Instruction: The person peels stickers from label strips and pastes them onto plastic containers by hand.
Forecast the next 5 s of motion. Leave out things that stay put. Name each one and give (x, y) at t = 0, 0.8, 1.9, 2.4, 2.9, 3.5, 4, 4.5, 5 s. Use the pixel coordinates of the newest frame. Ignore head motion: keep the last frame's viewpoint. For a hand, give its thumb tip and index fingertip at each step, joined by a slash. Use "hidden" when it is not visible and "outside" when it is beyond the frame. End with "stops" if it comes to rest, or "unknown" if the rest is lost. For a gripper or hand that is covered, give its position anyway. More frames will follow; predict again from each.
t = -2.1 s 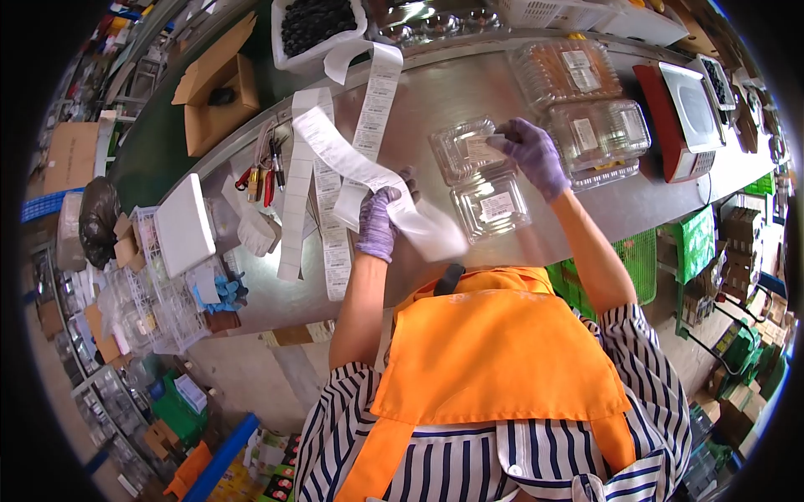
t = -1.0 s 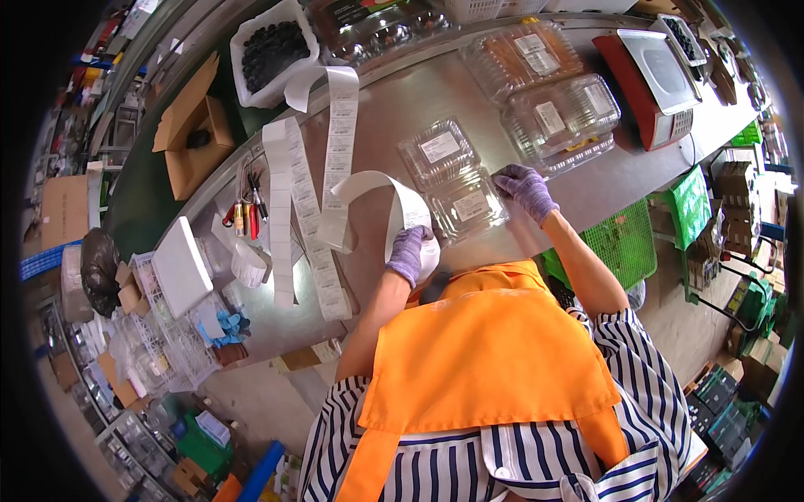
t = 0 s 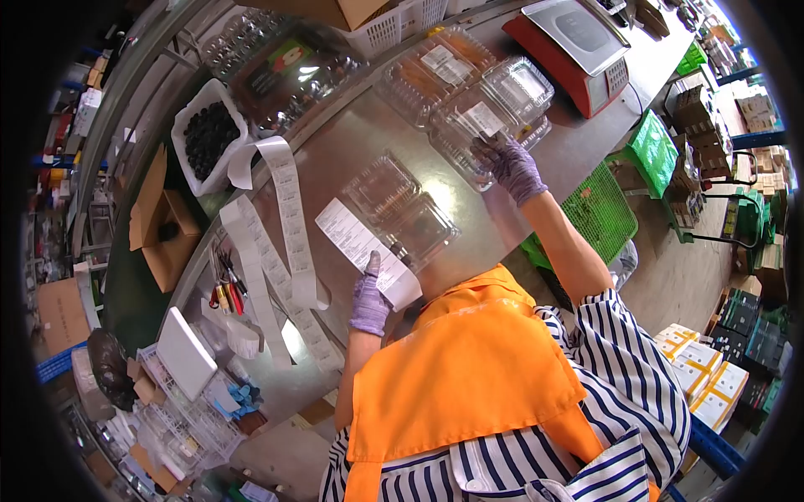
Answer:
white sticker label strip: (364, 248) (364, 259) (328, 219) stops
white sticker label strip: (290, 213) (290, 213) (290, 213) (288, 232) (290, 244) (291, 270) (311, 261) (315, 261) (311, 256)
left hand: (380, 258)/(386, 252) (360, 240)/(366, 249) (308, 282)/(295, 278) (326, 285)/(330, 275) (327, 259)/(332, 264) (328, 263)/(331, 261) (398, 274)/(396, 272) (399, 275)/(398, 268) (395, 269)/(391, 259)
right hand: (499, 135)/(489, 132) (396, 251)/(378, 213) (352, 215)/(348, 197) (331, 258)/(324, 226) (356, 266)/(346, 257) (387, 243)/(384, 236) (421, 228)/(423, 204) (446, 201)/(445, 200) (443, 192)/(444, 198)

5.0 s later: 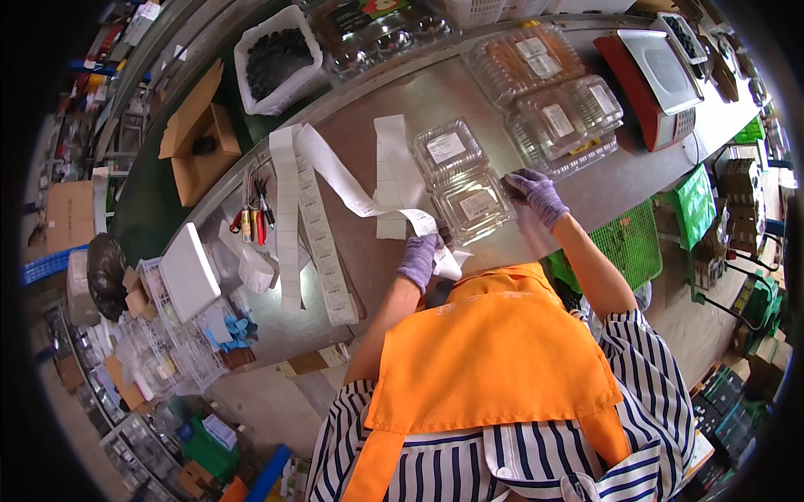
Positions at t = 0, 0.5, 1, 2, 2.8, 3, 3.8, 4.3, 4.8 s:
white sticker label strip: (359, 201) (362, 196) (372, 201) (391, 200) (410, 168) (411, 169) (395, 200) (304, 173) (397, 215)
clear plastic clamshell container: (461, 179) (461, 179) (465, 175) (594, 111) (477, 141) (473, 147) (501, 158) (606, 107) (589, 110)
clear plastic clamshell container: hidden hidden hidden hidden hidden hidden (478, 166) (365, 111) (474, 175)
left hand: (440, 237)/(437, 226) (446, 231)/(445, 227) (457, 229)/(452, 218) (443, 220)/(451, 219) (441, 199)/(440, 187) (437, 201)/(441, 187) (445, 204)/(430, 194) (350, 179)/(340, 178) (452, 222)/(447, 211)
right hand: (510, 175)/(509, 181) (507, 171)/(504, 181) (506, 181)/(499, 189) (587, 139)/(580, 135) (522, 179)/(503, 174) (520, 182)/(501, 174) (516, 186)/(504, 178) (612, 135)/(608, 132) (597, 132)/(593, 130)

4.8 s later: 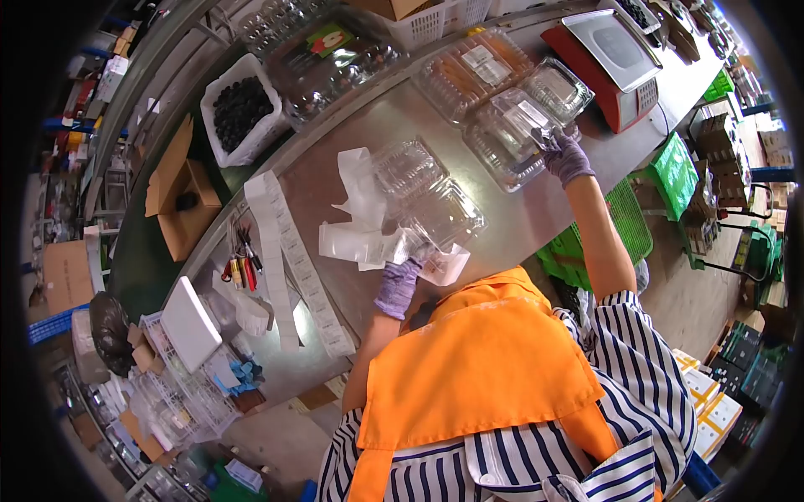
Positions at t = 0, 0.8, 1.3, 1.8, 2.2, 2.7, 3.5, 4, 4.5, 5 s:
white sticker label strip: (362, 195) (362, 195) (362, 195) (362, 195) (362, 195) (375, 262) (368, 250) (379, 266) (372, 268) (364, 262)
white sticker label strip: (371, 246) (364, 225) (368, 235) (294, 244) (338, 210) (358, 203) (344, 218) (353, 216) (342, 223) (330, 232)
clear plastic clamshell container: (430, 198) (401, 202) stops
left hand: (423, 245)/(419, 234) (393, 230)/(393, 224) (393, 232)/(395, 240) (330, 260)/(326, 250) (367, 224)/(347, 212) (377, 249)/(380, 250) (382, 236)/(384, 243) (384, 238)/(383, 242) (370, 240)/(372, 242) (361, 250)/(359, 247)
right hand: (555, 127)/(551, 126) (433, 241)/(423, 205) (430, 251)/(422, 240) (446, 219)/(451, 201) (442, 217)/(446, 194) (412, 250)/(404, 240) (416, 257)/(406, 238) (414, 244)/(404, 232) (407, 247)/(399, 237) (405, 170)/(410, 146)

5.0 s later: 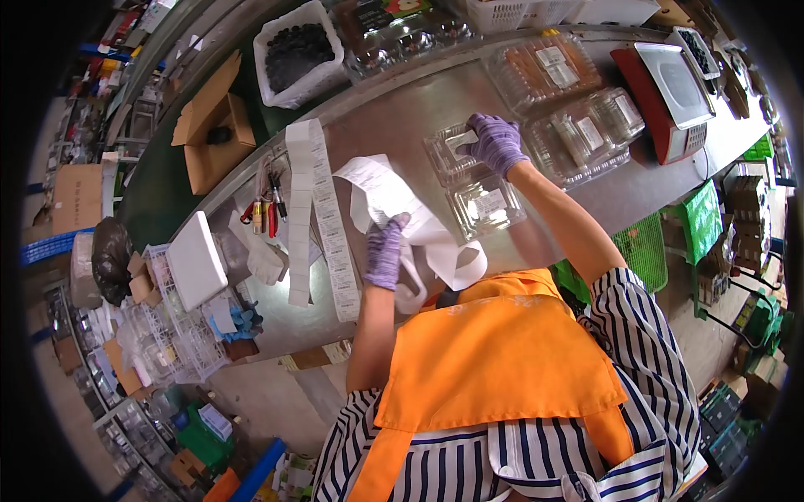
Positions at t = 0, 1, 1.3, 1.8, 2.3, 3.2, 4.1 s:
white sticker label strip: (421, 226) (441, 206) (440, 202) (434, 214) (454, 206) (444, 212) (403, 176)
white sticker label strip: (374, 191) (390, 156) (396, 161) (378, 180) (397, 170) (382, 195) (427, 219)
clear plastic clamshell container: (474, 179) (474, 179) (486, 169) (610, 124) (600, 125) stops
left hand: (403, 216)/(400, 212) (448, 225)/(450, 225) (449, 218)/(450, 215) (424, 213)/(424, 209) (451, 213)/(446, 208) (384, 193)/(392, 194) (410, 196)/(409, 194)
right hand: (463, 146)/(472, 124) (522, 177)/(519, 182) (513, 182)/(508, 181) (608, 148)/(598, 143) (538, 190)/(521, 185) (481, 143)/(483, 138) (447, 225)/(431, 191)

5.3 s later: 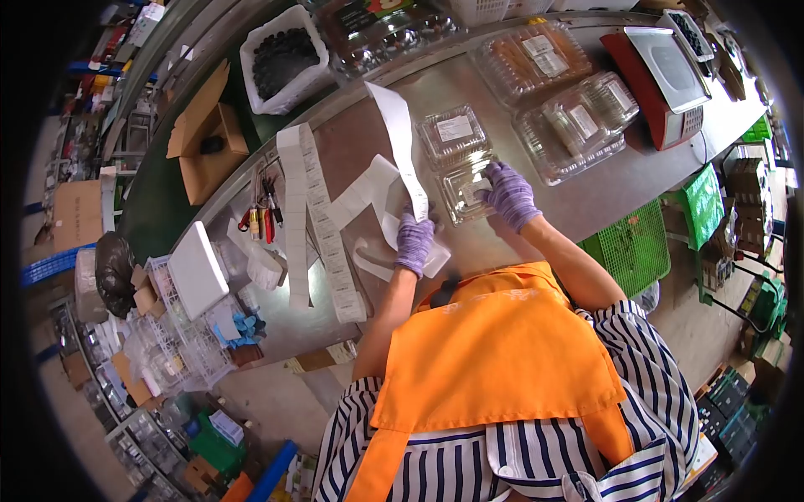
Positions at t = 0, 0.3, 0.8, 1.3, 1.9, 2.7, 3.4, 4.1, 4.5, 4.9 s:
white sticker label strip: (404, 161) (432, 174) (421, 185) (406, 190) (421, 199) (448, 194) (393, 223) (410, 198) (426, 197) (428, 183)
white sticker label strip: (371, 191) (377, 185) (375, 187) (365, 194) (368, 194) (381, 187) (341, 194) (372, 171) (382, 174) (386, 194)
clear plastic clamshell container: (462, 163) (462, 163) (462, 163) (472, 170) (597, 100) (594, 108) stops
left hand: (428, 220)/(427, 203) (450, 224)/(451, 210) (443, 226)/(446, 220) (440, 209)/(441, 206) (451, 210)/(456, 201) (456, 205)/(452, 210) (362, 198)/(355, 181) (406, 194)/(398, 186) (398, 198)/(412, 205) (423, 196)/(414, 192)
right hand: (482, 193)/(489, 170) (501, 183)/(508, 168) (511, 167)/(513, 174) (502, 183)/(510, 184) (579, 131)/(571, 127) (508, 202)/(506, 175) (486, 188)/(489, 178) (447, 201)/(451, 202) (453, 219)/(449, 209) (457, 207)/(456, 172)

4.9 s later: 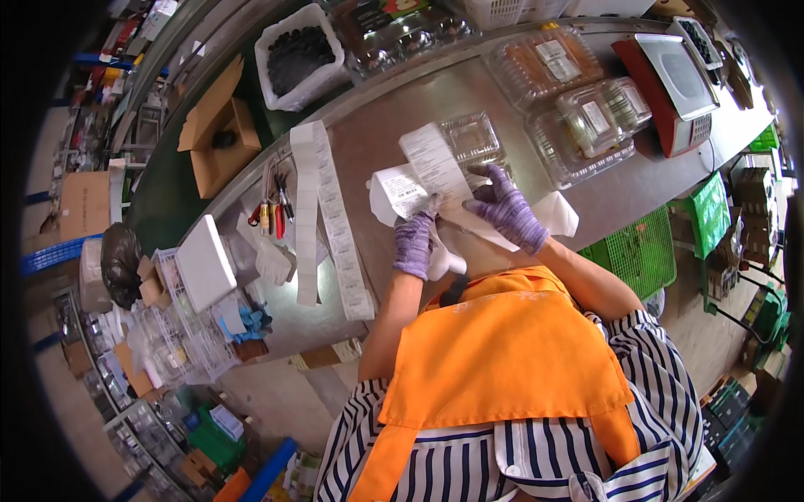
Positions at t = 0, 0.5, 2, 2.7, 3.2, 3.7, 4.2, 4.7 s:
white sticker label strip: (442, 182) (470, 216) (457, 253) (492, 249) (491, 242) (455, 247) (468, 222) (465, 238)
white sticker label strip: (400, 192) (424, 185) (407, 193) (421, 187) (433, 201) (419, 185) (433, 169) (415, 192)
clear plastic clamshell container: (476, 158) (476, 158) (476, 158) (476, 158) (470, 174) (618, 108) (603, 111) (603, 111)
left hand: (436, 196)/(427, 191) (444, 210)/(442, 199) (435, 219)/(434, 212) (454, 222)/(450, 222) (443, 221)/(441, 220) (432, 205)/(436, 203) (456, 191)/(446, 184) (432, 197)/(427, 191)
right hand: (470, 206)/(470, 173) (470, 210)/(468, 198) (474, 136)/(482, 112) (522, 175)/(518, 178) (523, 180)/(516, 176) (628, 126)/(616, 122) (483, 200)/(483, 161) (468, 212)/(463, 204)

